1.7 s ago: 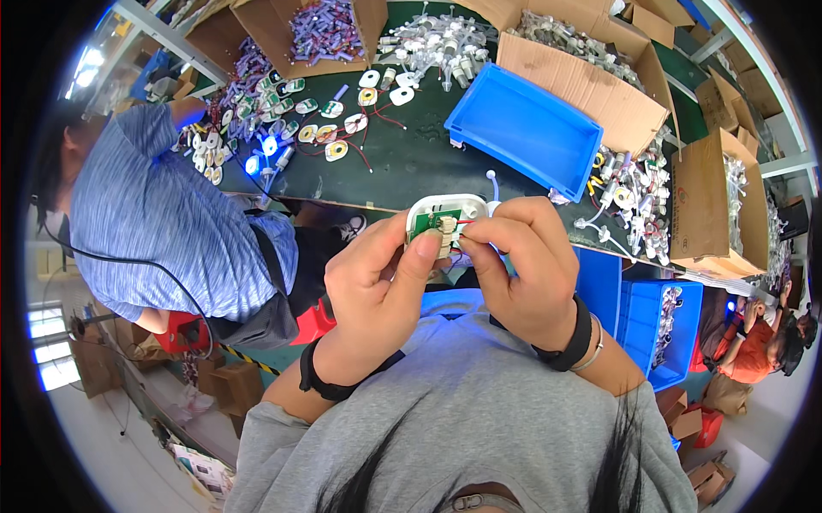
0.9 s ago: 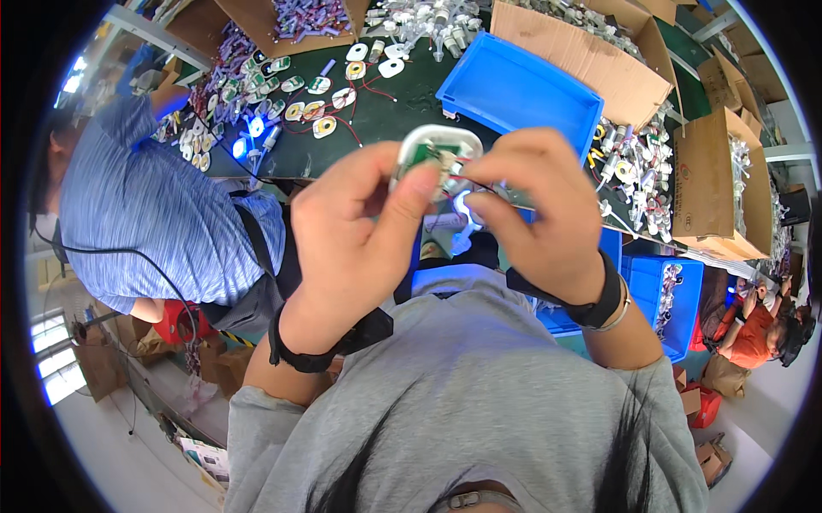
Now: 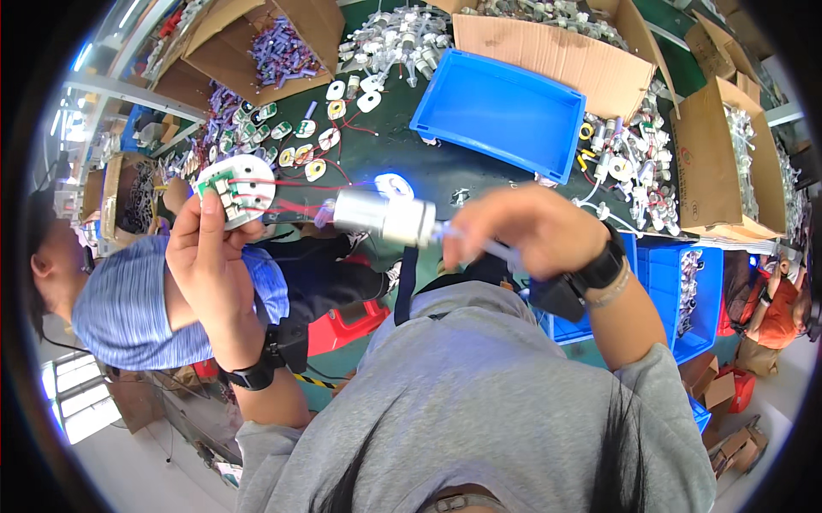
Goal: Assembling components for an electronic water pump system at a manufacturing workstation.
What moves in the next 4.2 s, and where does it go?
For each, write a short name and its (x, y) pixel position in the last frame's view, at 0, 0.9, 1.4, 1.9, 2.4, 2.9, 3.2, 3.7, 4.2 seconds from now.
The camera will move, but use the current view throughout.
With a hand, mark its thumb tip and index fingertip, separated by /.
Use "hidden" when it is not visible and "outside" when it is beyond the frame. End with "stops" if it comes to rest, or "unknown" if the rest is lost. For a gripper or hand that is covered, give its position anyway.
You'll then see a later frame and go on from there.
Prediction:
white cap with green circuit board and wired battery and LED: (236, 190) (319, 186) (397, 175) (437, 161) (450, 160) (461, 162) (463, 165) (476, 172) (490, 167)
small pump motor with clear tubes: (385, 217) (442, 202) (487, 123) (485, 140) (494, 149) (505, 149) (508, 144) (517, 153) (531, 151)
left hand: (207, 200)/(224, 188) (294, 181)/(311, 171) (375, 171)/(387, 172) (424, 155)/(432, 165) (436, 154)/(443, 162) (447, 156)/(458, 165) (451, 159)/(460, 168) (463, 167)/(470, 173) (477, 162)/(483, 168)
right hand: (535, 282)/(462, 249) (563, 371)/(554, 271) (536, 82)/(530, 76) (519, 92)/(511, 100) (523, 94)/(512, 101) (533, 94)/(520, 96) (541, 92)/(527, 88) (547, 94)/(531, 97) (561, 99)/(546, 101)

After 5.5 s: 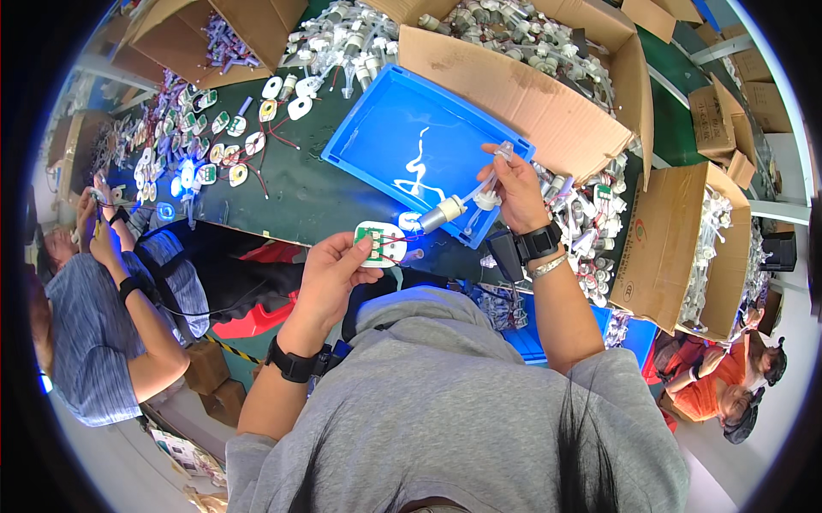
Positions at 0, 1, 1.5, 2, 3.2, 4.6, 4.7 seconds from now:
right hand: (497, 157)/(483, 150) (498, 157)/(499, 151) (495, 159)/(501, 152) (491, 159)/(499, 150) (497, 146)/(502, 134) (491, 151)/(502, 140) (491, 152)/(500, 142)

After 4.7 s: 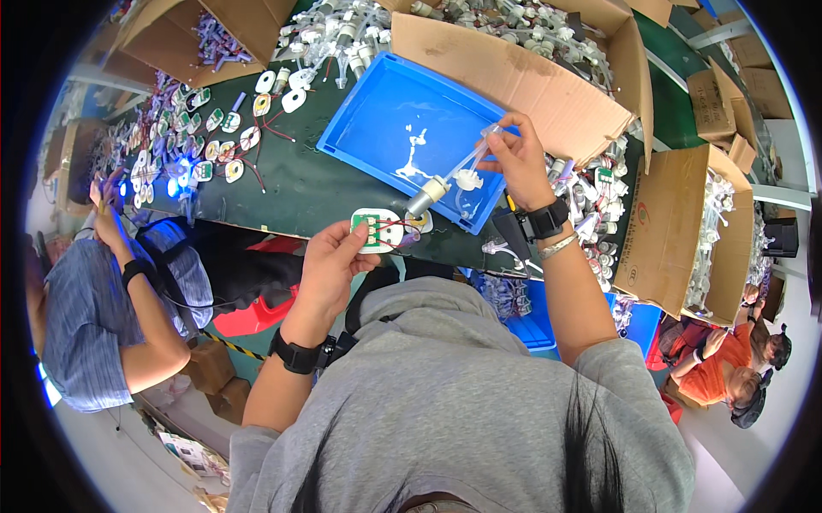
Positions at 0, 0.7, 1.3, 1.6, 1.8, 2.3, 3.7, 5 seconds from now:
white cap with green circuit board and wired battery and LED: hidden (377, 233) (377, 233) (386, 235) (395, 239) (394, 238) (383, 238) (330, 246)
small pump motor with clear tubes: (429, 194) (432, 194) (433, 194) (442, 197) (448, 199) (449, 201) (443, 208) (396, 221)
right hand: (489, 136)/(498, 126) (500, 137)/(501, 125) (501, 138)/(502, 130) (507, 133)/(504, 133) (509, 135)/(505, 138) (512, 138)/(510, 139) (513, 157)/(515, 148) (484, 172)/(488, 144)

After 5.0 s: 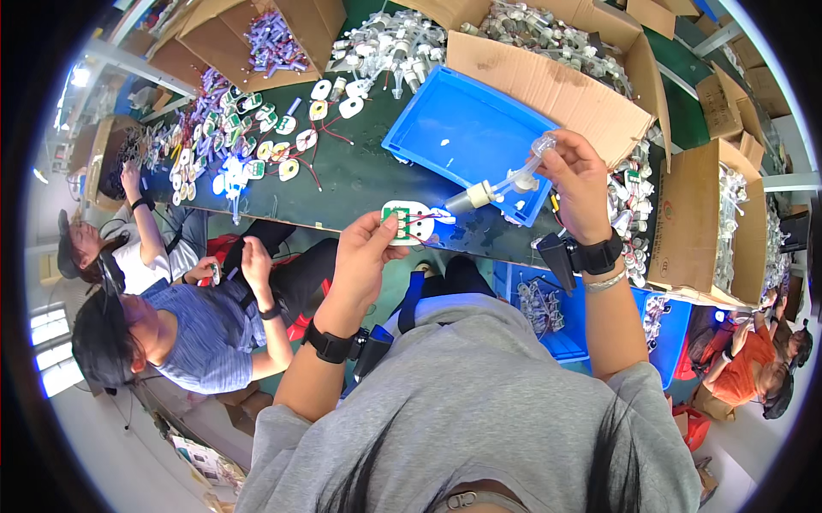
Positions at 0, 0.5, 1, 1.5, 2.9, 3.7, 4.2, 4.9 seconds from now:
white cap with green circuit board and wired battery and LED: (407, 222) (390, 215) (390, 209) (375, 204) (270, 281) (298, 258) (314, 302) (311, 260)
small pump motor with clear tubes: (471, 199) (455, 190) (459, 191) (449, 188) (332, 312) hidden hidden (321, 314)
left hand: (392, 216)/(404, 218) (377, 210)/(389, 213) (378, 206)/(389, 207) (364, 204)/(370, 199) (254, 283)/(264, 265) (284, 262)/(302, 248) (285, 283)/(325, 266) (287, 243)/(337, 242)
right hand: (547, 155)/(547, 134) (536, 156)/(536, 138) (536, 161)/(536, 142) (537, 168)/(537, 148) (327, 301)/(331, 289) (314, 277)/(314, 267) (327, 314)/(329, 307) (327, 289)/(327, 288)

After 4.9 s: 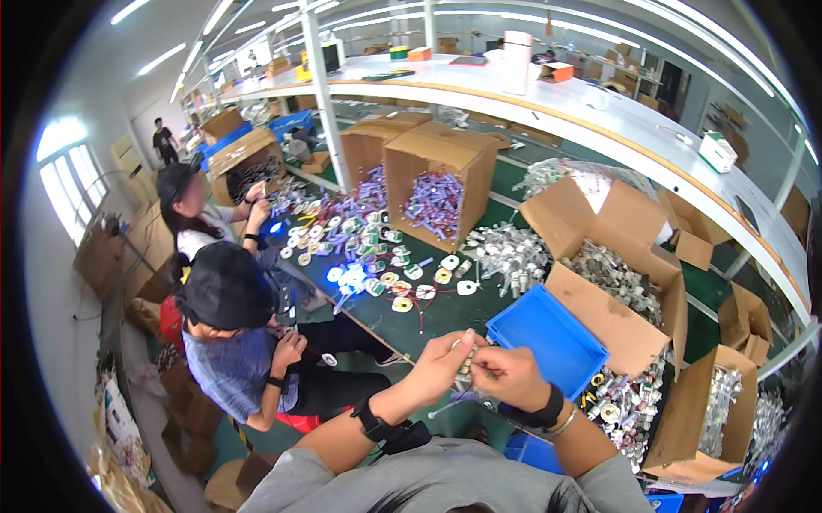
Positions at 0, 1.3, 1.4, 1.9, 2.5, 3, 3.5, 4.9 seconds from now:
white cap with green circuit board and wired battery and LED: (470, 353) (409, 345) (408, 338) (421, 309) (390, 313) (415, 288) (409, 294) (373, 307)
small pump motor with clear tubes: (462, 383) (535, 377) (540, 376) (576, 365) (574, 357) (567, 354) (566, 361) (548, 346)
left hand: (469, 336)/(486, 351) (393, 311)/(417, 323) (395, 311)/(417, 321) (413, 291)/(425, 297) (385, 298)/(393, 302) (412, 278)/(416, 283) (407, 283)/(407, 290) (407, 311)/(407, 315)
right hand: (476, 370)/(479, 369) (513, 370)/(516, 366) (533, 357)/(535, 354) (590, 347)/(592, 341) (587, 345)/(590, 339) (577, 343)/(579, 337) (574, 351)/(577, 345) (557, 334)/(559, 328)

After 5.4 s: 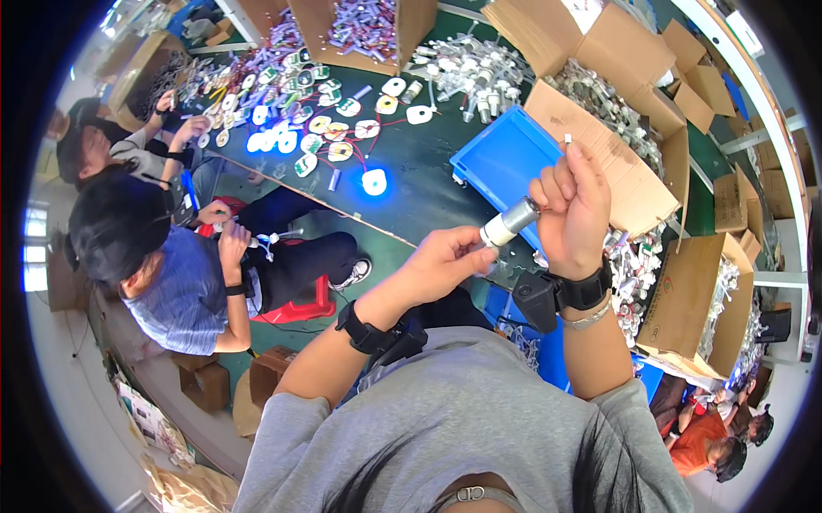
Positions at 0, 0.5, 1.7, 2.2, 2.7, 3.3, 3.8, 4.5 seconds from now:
small pump motor with clear tubes: (509, 223) (439, 259) (526, 224) (373, 328) (359, 380) (324, 414) (318, 416) (327, 414)
left hand: (494, 261)/(501, 245) (440, 284)/(431, 276) (356, 336)/(359, 324) (382, 349)/(365, 334) (381, 379)/(377, 388) (331, 415)/(343, 414) (322, 417)/(339, 418) (330, 414)/(348, 416)
right hand: (580, 151)/(569, 149) (440, 204)/(440, 217) (535, 161)/(526, 181) (353, 296)/(346, 302) (343, 385)/(332, 373) (366, 331)/(363, 321) (361, 345)/(362, 341) (370, 347)/(372, 342)

